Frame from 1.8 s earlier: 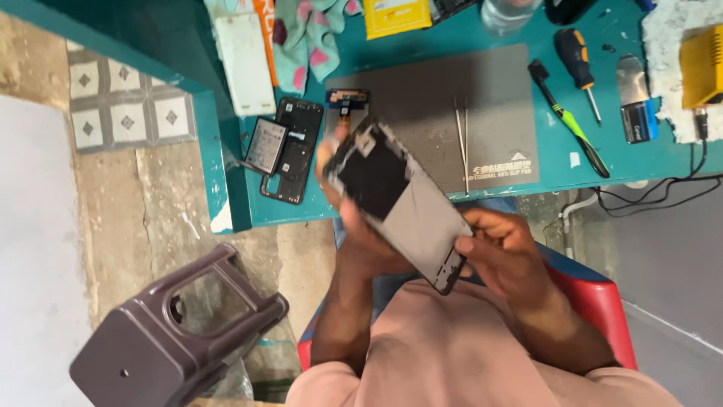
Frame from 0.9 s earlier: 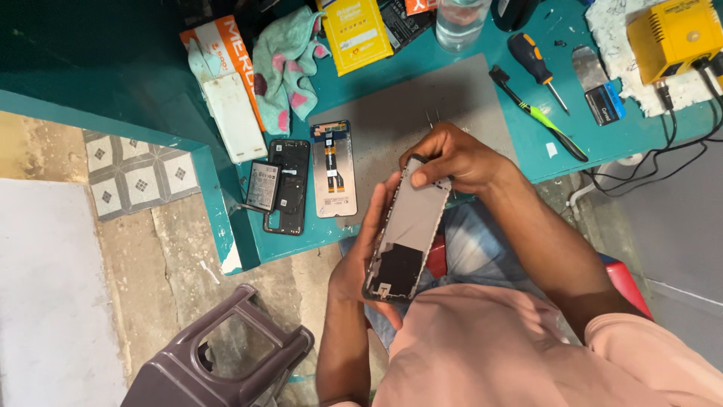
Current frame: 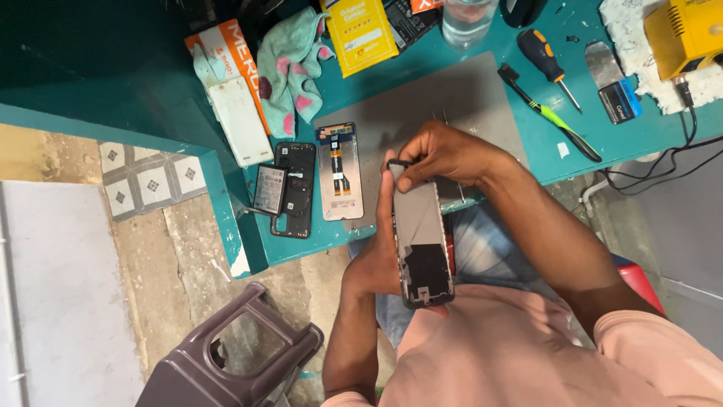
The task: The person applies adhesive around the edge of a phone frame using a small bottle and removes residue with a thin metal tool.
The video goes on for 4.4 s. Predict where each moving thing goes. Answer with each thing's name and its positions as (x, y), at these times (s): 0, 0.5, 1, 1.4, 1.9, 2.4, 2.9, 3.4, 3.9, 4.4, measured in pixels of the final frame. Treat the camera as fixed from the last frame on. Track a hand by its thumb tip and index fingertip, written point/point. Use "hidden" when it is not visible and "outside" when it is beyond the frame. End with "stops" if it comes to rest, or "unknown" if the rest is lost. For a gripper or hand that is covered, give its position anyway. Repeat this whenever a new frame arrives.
phone frame with grey and black panel: (420, 235) (410, 244) (401, 261) (399, 219) (412, 206) (413, 206) (412, 206) (413, 204) stops
dark bottle with yellow label: (522, 11) (522, 11) outside outside (469, 108) (456, 103) stops
left hand: (441, 312)/(378, 175) (448, 314)/(371, 201) (441, 331)/(366, 224) (443, 276)/(371, 181) (455, 260)/(395, 183) (452, 263)/(395, 184) (451, 266)/(396, 183) (453, 263)/(395, 181) stops
right hand: (403, 187)/(403, 183) (452, 102)/(443, 90) (513, 21)/outside (528, 7)/outside (467, 132)/(455, 94) (448, 123)/(429, 107) (449, 125)/(430, 112) (452, 125)/(431, 111) stops

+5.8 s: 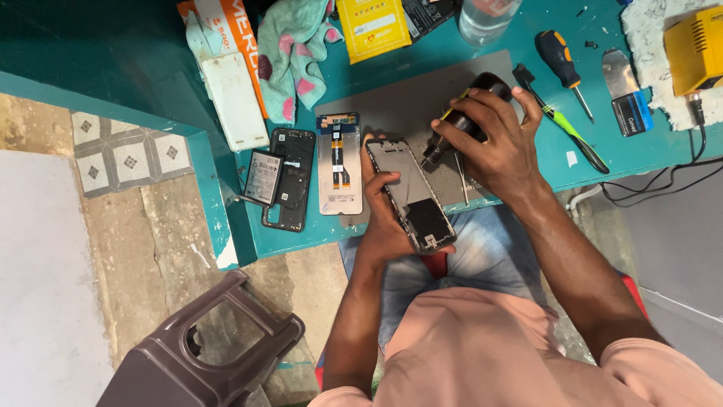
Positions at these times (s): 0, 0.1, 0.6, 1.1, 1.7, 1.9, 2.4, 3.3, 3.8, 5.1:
phone frame with grey and black panel: (410, 194) (410, 195) (405, 192) (404, 190) (400, 189) (397, 189) (394, 188) (390, 185) (384, 182) (379, 181)
left hand: (451, 253)/(393, 174) (452, 252)/(392, 173) (454, 242)/(385, 170) (454, 241)/(384, 169) (450, 237)/(381, 171) (449, 236)/(380, 169) (450, 230)/(374, 169) (447, 225)/(369, 169) (445, 219)/(359, 165) (440, 212)/(353, 167)
right hand: (452, 138)/(434, 127) (449, 137)/(434, 127) (445, 138)/(429, 127) (450, 141)/(433, 134) (441, 140)/(426, 134) (443, 141)/(429, 135) (442, 139)/(428, 137) (439, 141)/(430, 142) (444, 140)/(432, 142) (438, 138)/(425, 140)

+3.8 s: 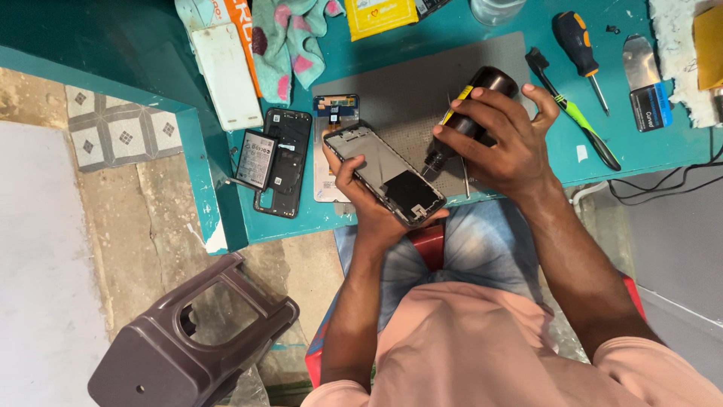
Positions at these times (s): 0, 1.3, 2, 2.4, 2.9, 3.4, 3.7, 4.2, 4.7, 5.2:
phone frame with grey and black panel: (384, 175) (379, 174) (383, 178) (393, 184) (400, 189) (403, 180) (403, 180) (405, 181) (408, 176) (406, 171)
dark bottle with yellow label: (471, 116) (473, 118) (478, 117) (597, 52) outside outside outside outside outside hidden
metal tweezers: (464, 165) (464, 165) (464, 165) (464, 165) (464, 165) (464, 165) (451, 170) (503, 176) (486, 193) (485, 229)
left hand: (447, 216)/(359, 157) (442, 209)/(352, 158) (443, 220)/(356, 160) (448, 231)/(373, 162) (448, 241)/(386, 163) (448, 238)/(394, 154) (443, 240)/(406, 155) (443, 239)/(407, 156) (443, 235)/(408, 153) (444, 228)/(405, 151)
right hand: (449, 132)/(438, 135) (444, 130)/(429, 133) (460, 136)/(450, 122) (539, 73)/(609, 27) outside (483, 178)/(448, 147) (478, 173)/(446, 153) (482, 177)/(489, 160) (470, 197)/(476, 172) (474, 234)/(476, 218)

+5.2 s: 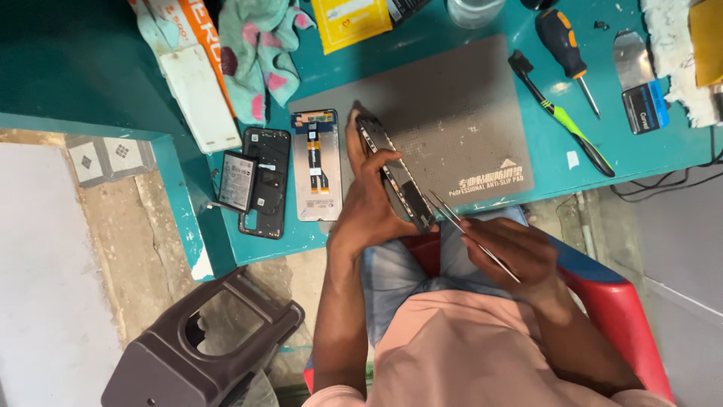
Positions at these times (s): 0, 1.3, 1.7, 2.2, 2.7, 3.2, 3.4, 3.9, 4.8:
metal tweezers: (472, 237) (466, 231) (464, 229) (461, 228) (458, 221) (453, 217) (441, 200) (435, 178) (437, 171)
left hand: (438, 227)/(390, 152) (433, 224)/(387, 147) (430, 221)/(387, 145) (432, 223)/(389, 145) (433, 223)/(390, 146) (432, 218)/(388, 148) (430, 216)/(389, 150) (422, 216)/(386, 145) (431, 223)/(389, 148)
right hand: (470, 233)/(470, 219) (456, 232)/(460, 220) (456, 231)/(460, 218) (453, 230)/(455, 217) (449, 226)/(451, 209) (440, 213)/(439, 194) (430, 200)/(429, 180) (419, 179)/(419, 158) (417, 172)/(414, 151)

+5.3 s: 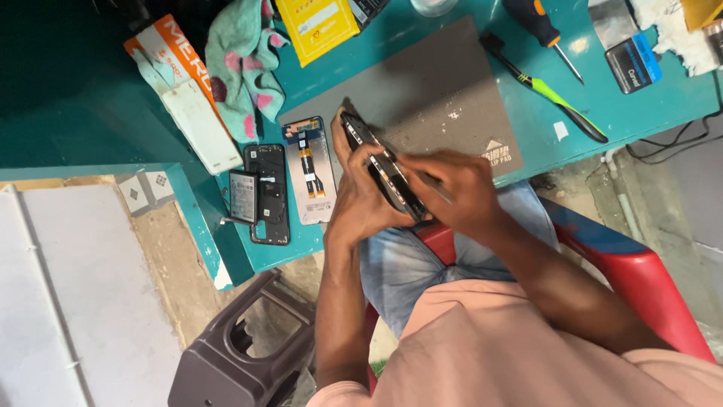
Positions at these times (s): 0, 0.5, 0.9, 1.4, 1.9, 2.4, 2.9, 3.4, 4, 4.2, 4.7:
metal tweezers: (416, 171) (451, 210) (451, 209) (450, 210) (431, 191) (410, 166) (411, 173) (403, 154) (420, 146) (433, 146) (463, 161)
right hand: (409, 174)/(403, 155) (440, 211)/(434, 191) (441, 208)/(435, 188) (441, 210)/(435, 191) (426, 195)/(421, 175) (406, 169)/(400, 148) (410, 181)/(404, 161) (398, 158)/(392, 138) (409, 150)/(409, 131) (421, 151)/(421, 132) (461, 174)/(451, 156)

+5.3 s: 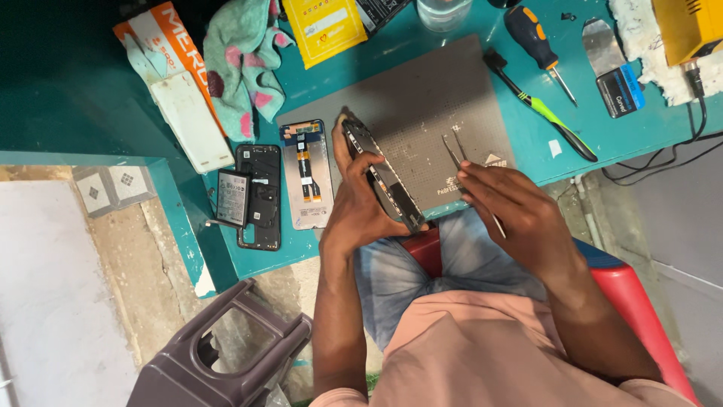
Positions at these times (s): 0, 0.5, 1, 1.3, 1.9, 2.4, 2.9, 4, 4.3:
metal tweezers: (474, 185) (514, 218) (518, 239) (514, 233) (562, 248) (508, 226) (501, 225) (467, 231) (462, 228)
right hand: (468, 199)/(461, 175) (501, 229)/(503, 203) (517, 241)/(510, 232) (512, 229)/(505, 224) (544, 242)/(552, 224) (486, 220)/(497, 203) (475, 221)/(479, 199) (450, 228)/(451, 205) (446, 227)/(447, 203)

